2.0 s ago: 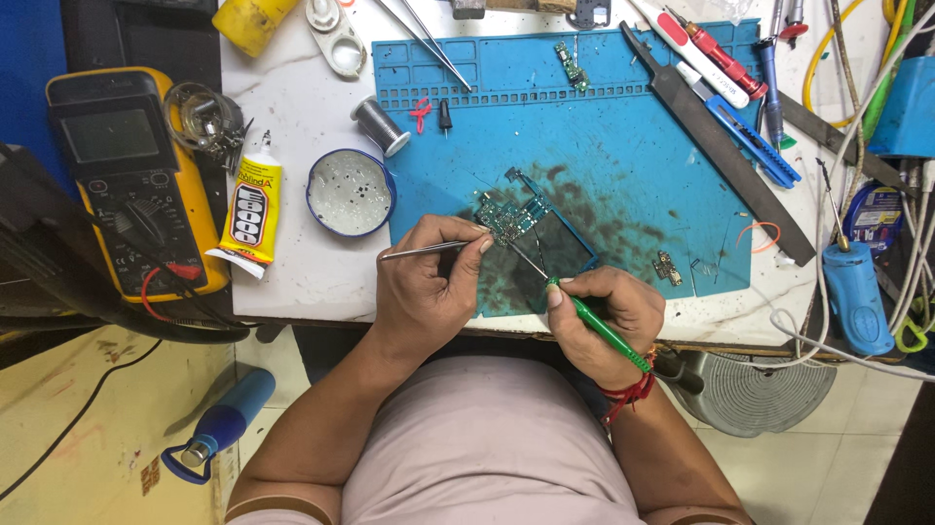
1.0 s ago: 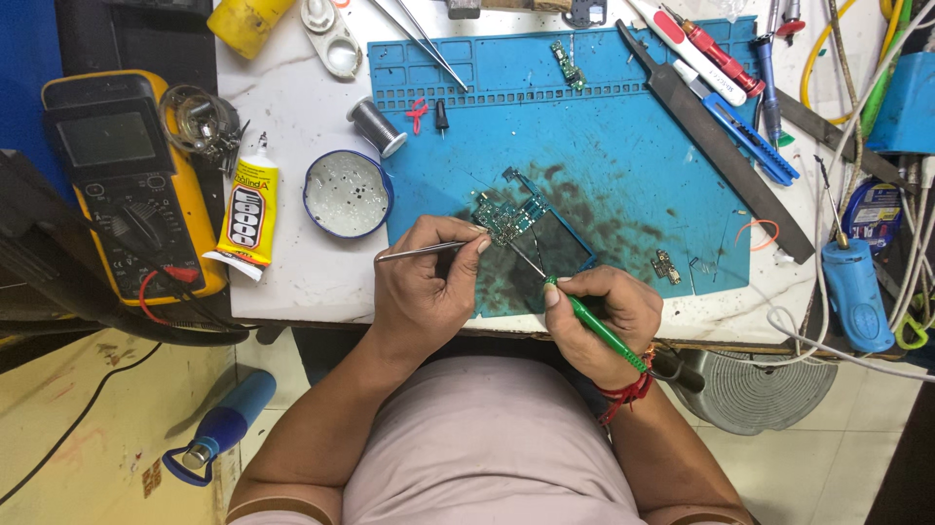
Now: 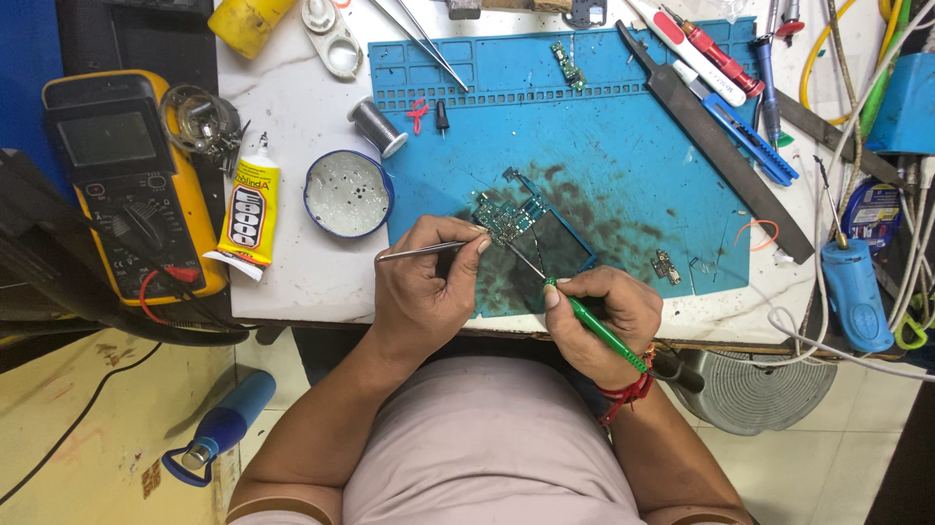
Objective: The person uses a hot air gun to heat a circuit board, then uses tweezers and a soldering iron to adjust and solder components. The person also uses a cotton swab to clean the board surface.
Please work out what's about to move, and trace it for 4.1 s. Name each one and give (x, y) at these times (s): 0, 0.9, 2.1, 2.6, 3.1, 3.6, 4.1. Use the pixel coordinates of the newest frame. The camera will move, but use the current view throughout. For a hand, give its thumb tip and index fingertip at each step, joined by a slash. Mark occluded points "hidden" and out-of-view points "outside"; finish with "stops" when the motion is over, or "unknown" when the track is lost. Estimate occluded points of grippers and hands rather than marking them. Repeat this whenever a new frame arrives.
green soldering iron: (590, 319) (581, 278) (590, 290) stops
metal tweezers: (432, 249) (414, 239) (446, 258) stops
right hand: (552, 285)/(566, 287) (544, 256)/(584, 212) (562, 267)/(576, 264) (551, 268)/(567, 269) stops

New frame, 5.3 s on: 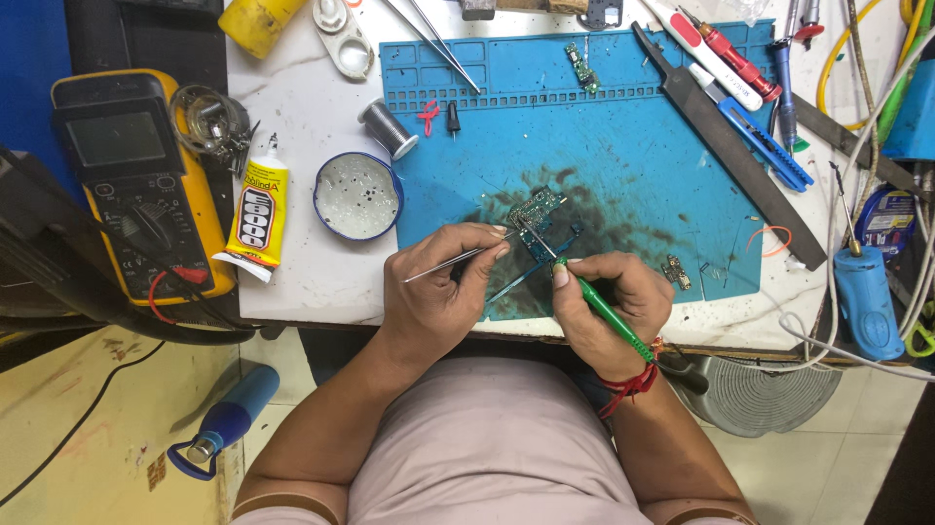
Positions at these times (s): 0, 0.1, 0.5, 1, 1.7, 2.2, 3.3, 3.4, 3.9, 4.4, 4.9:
green soldering iron: (593, 298) (592, 298) (591, 297) (591, 296) (589, 297) (588, 299) (589, 299) (591, 297) (609, 286) (619, 270) (613, 272)
right hand: (562, 266)/(577, 266) (562, 267)/(575, 269) (560, 267)/(574, 269) (563, 266)/(579, 268) (560, 269)/(573, 271) (561, 267)/(573, 271) (560, 266)/(573, 270) (562, 265)/(577, 269) (580, 260)/(598, 253) (582, 240)/(588, 240) (573, 241)/(580, 242)

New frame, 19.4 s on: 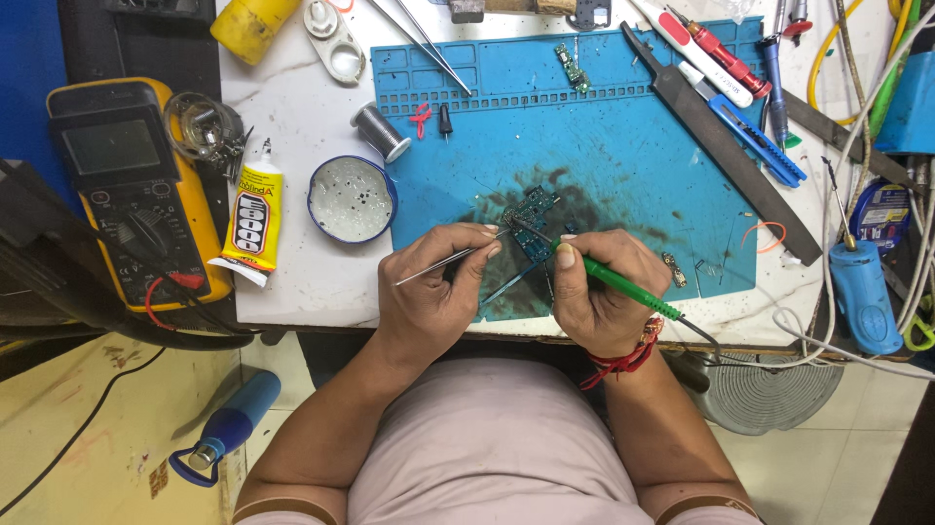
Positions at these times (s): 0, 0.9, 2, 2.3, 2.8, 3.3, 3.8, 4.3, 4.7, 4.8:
green soldering iron: (602, 273) (548, 244) (559, 231) (553, 239) (621, 274) (613, 265) stops
metal tweezers: (449, 260) (429, 249) (387, 261) (406, 248) (434, 251) stops
phone circuit board with long arm: (532, 229) (516, 225) (501, 208) (491, 205) stops
left hand: (494, 246)/(485, 240) (476, 239)/(463, 231) (433, 247)/(412, 238) (453, 241)/(435, 229) (484, 240)/(473, 232) stops
right hand: (564, 242)/(570, 245) (534, 242)/(520, 207) (491, 254)/(534, 193) (503, 237)/(524, 196) (589, 245)/(587, 242) (576, 241)/(585, 240) stops

